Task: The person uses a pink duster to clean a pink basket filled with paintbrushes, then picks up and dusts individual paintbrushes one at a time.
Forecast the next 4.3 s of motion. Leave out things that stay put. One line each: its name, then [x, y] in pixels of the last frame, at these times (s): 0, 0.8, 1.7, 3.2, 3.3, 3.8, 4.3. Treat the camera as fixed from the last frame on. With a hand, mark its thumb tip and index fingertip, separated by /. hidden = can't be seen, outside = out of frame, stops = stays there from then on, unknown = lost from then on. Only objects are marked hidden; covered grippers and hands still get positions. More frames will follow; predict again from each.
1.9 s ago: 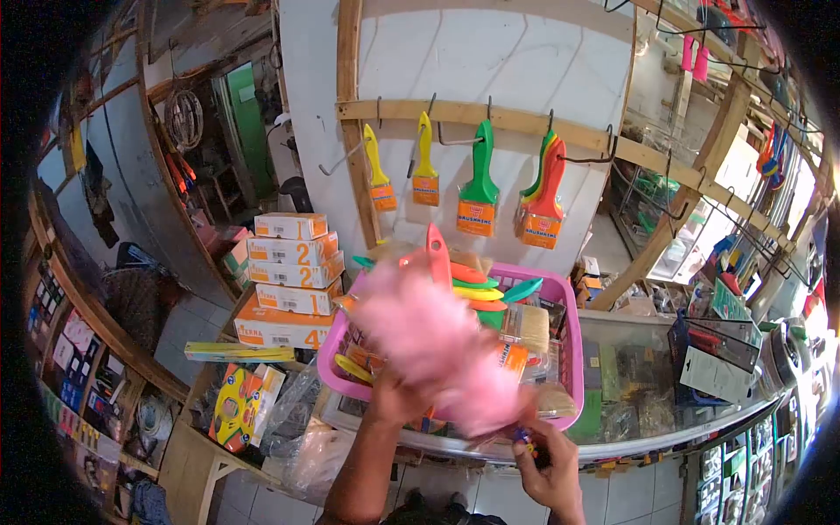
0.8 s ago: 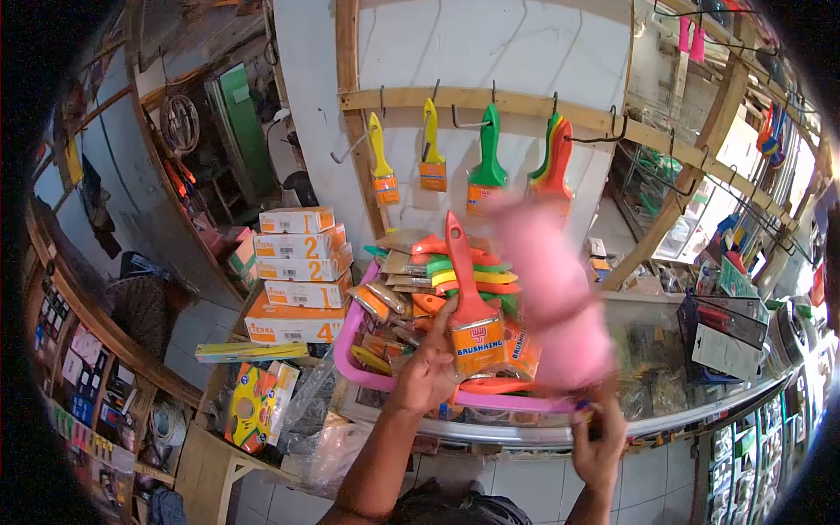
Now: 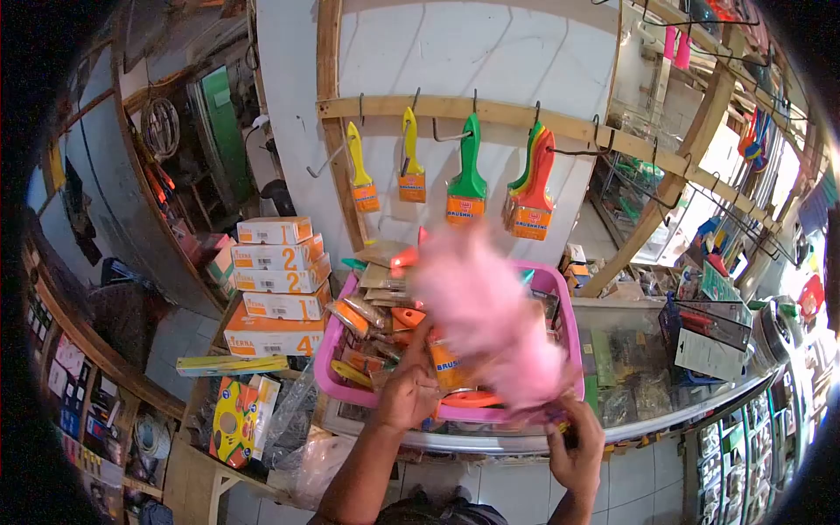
pink feather duster: [488, 322] [541, 307] [456, 338] [432, 392] [520, 306] [413, 409] [442, 380]
red-handled paintbrush: [444, 344] [443, 314] hidden [447, 330] [444, 336] [445, 329] [416, 306]
left hand: [426, 367]/[435, 310] [449, 369]/[434, 308] [464, 375]/[443, 318] [430, 362]/[433, 330] [422, 335]/[446, 316] [433, 358]/[428, 325] [422, 337]/[445, 318]
right hand: [550, 425]/[561, 401] [564, 422]/[570, 402] [544, 433]/[551, 407] [549, 445]/[551, 420] [568, 419]/[577, 397] [544, 444]/[544, 419] [555, 447]/[559, 429]

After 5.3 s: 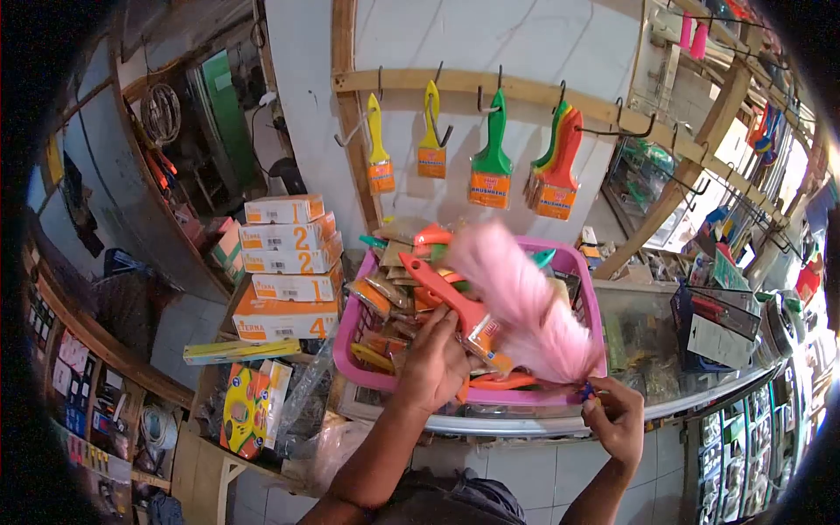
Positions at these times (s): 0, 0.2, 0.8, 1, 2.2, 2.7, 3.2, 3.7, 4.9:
pink feather duster: [522, 304] [495, 323] [515, 295] [452, 343] [460, 341] [412, 418] [501, 341] [497, 364] [494, 436]
red-handled paintbrush: [459, 310] [408, 266] [440, 312] [421, 255] hidden [444, 330] [448, 348] [463, 383] [461, 351]
left hand: [451, 314]/[468, 293] [447, 314]/[456, 292] [423, 307]/[452, 296] [425, 312]/[456, 301] [439, 326]/[448, 293] [422, 324]/[438, 286] [428, 325]/[451, 301] [447, 332]/[474, 308] [449, 330]/[485, 321]
right hand: [583, 415]/[584, 396] [581, 413]/[582, 395] [563, 418]/[565, 398] [550, 427]/[553, 407] [556, 428]/[557, 405] [543, 450]/[537, 429] [569, 433]/[567, 418] [603, 423]/[598, 413] [603, 431]/[605, 416]

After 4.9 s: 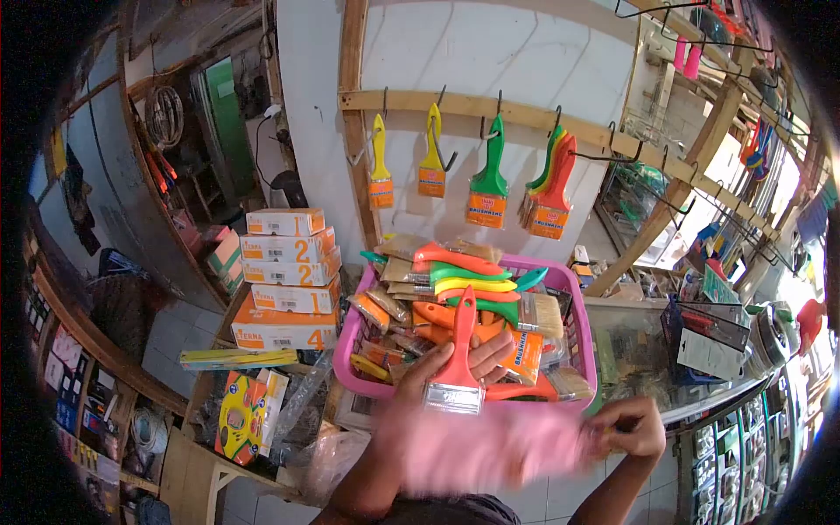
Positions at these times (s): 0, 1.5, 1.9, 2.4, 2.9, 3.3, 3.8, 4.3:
pink feather duster: [488, 444] [475, 439] [494, 350] [489, 391] [491, 419] [515, 371] [489, 442] [492, 387]
red-handled paintbrush: [458, 361] [456, 364] [451, 386] [461, 323] [458, 332] [437, 303] [475, 355] [439, 321]
left hand: [448, 342]/[481, 333] [443, 341]/[477, 334] [439, 352]/[475, 334] [445, 345]/[477, 338] [449, 341]/[468, 317] [444, 343]/[466, 315] [458, 351]/[454, 309] [453, 350]/[455, 324]
right hand: [594, 438]/[596, 424] [594, 440]/[594, 419] [596, 420]/[599, 403] [603, 425]/[604, 409] [612, 437]/[617, 414] [617, 419]/[622, 406] [606, 435]/[611, 417] [603, 434]/[605, 408]

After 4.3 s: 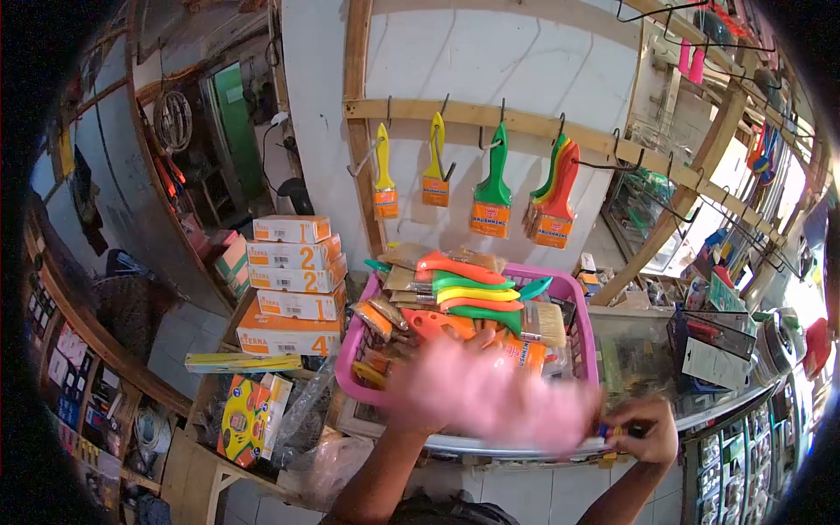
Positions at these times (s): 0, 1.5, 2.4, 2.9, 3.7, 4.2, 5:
pink feather duster: [492, 396] [527, 320] [480, 414] [501, 365] [489, 382] [503, 485] [480, 487]
red-handled paintbrush: [440, 331] [458, 386] [458, 338] [450, 399] [448, 375] [446, 362] [462, 360]
left hand: [453, 359]/[456, 333] [438, 356]/[472, 353] [438, 357]/[470, 352] [438, 350]/[471, 344] [410, 336]/[439, 331] [422, 338]/[445, 320] [408, 335]/[454, 310]
right hand: [603, 446]/[605, 419] [612, 412]/[618, 395] [598, 436]/[604, 413] [607, 426]/[612, 408] [611, 435]/[611, 415] [610, 460]/[608, 436] [596, 436]/[594, 424]

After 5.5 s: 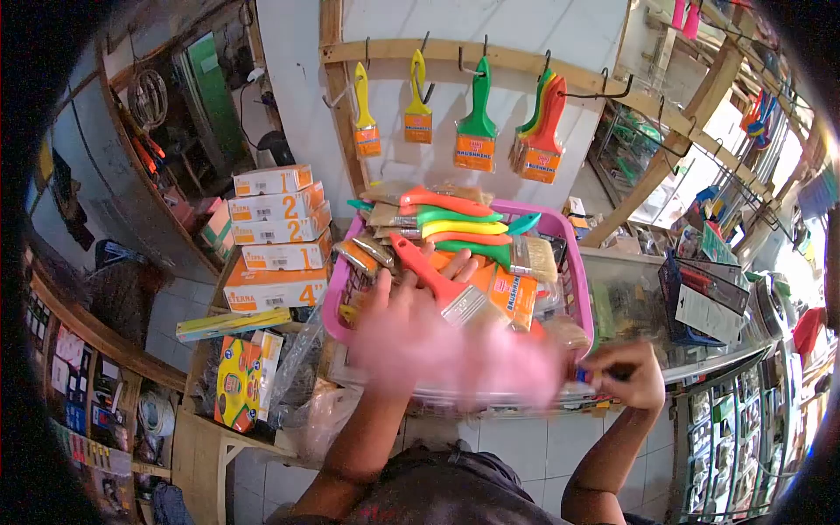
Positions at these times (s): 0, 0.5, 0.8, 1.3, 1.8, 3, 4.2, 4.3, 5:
pink feather duster: [459, 360] [495, 270] [677, 252] [637, 198] [738, 204] [605, 75] [686, 253] [679, 254] [667, 259]
red-handled paintbrush: [449, 289] [454, 297] [458, 297] [455, 302] [526, 229] [480, 148] [475, 125] stops
left hand: [386, 269]/[433, 242] [426, 283]/[436, 253] [437, 282]/[459, 266] [437, 281]/[466, 258] [505, 309]/[492, 257] [464, 182]/[461, 179] [441, 278]/[443, 261] [471, 302]/[472, 278] [486, 318]/[502, 287]
right hand: [590, 384]/[589, 362] [584, 363]/[586, 344] [572, 366]/[564, 362] [479, 356]/[475, 322] [528, 299]/[542, 258] [541, 216]/[543, 202] [610, 348]/[598, 348] [608, 347]/[591, 353] [596, 357]/[583, 364]

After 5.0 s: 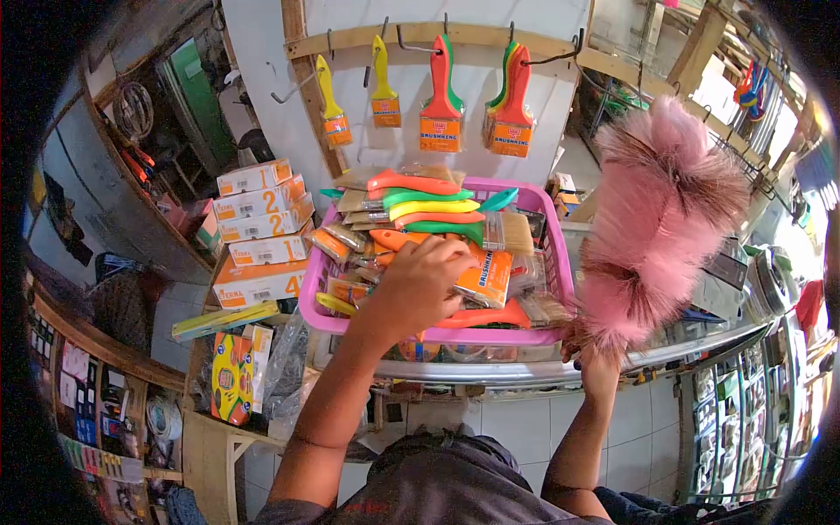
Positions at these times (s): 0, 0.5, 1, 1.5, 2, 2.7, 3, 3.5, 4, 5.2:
pink feather duster: [654, 230] [652, 219] [657, 228] [653, 226] [650, 223] [650, 220] [652, 219] [654, 224] [657, 208] [583, 181]
yellow-handled paintbrush: [329, 245] [329, 245] [329, 245] [329, 245] [329, 245] [312, 261] [298, 273] [284, 289] [391, 260] [435, 253]
orange-handled paintbrush: [472, 269] [472, 269] [451, 269] [474, 261] stops
left hand: [457, 298]/[471, 265] [413, 268]/[421, 246] [390, 290]/[383, 259] [420, 288]/[417, 264] [311, 233]/[288, 234] [307, 264]/[298, 267] [288, 281]/[277, 282] [250, 282]/[243, 273] [340, 239]/[342, 231] [408, 243]/[451, 241]
right hand: [581, 336]/[568, 343] [579, 334]/[576, 326] [583, 340]/[578, 332] [581, 339]/[577, 330] [585, 334]/[577, 337] [579, 339]/[584, 322] [576, 347]/[584, 321] [585, 337]/[584, 326] [557, 333]/[553, 325] [570, 332]/[560, 331]

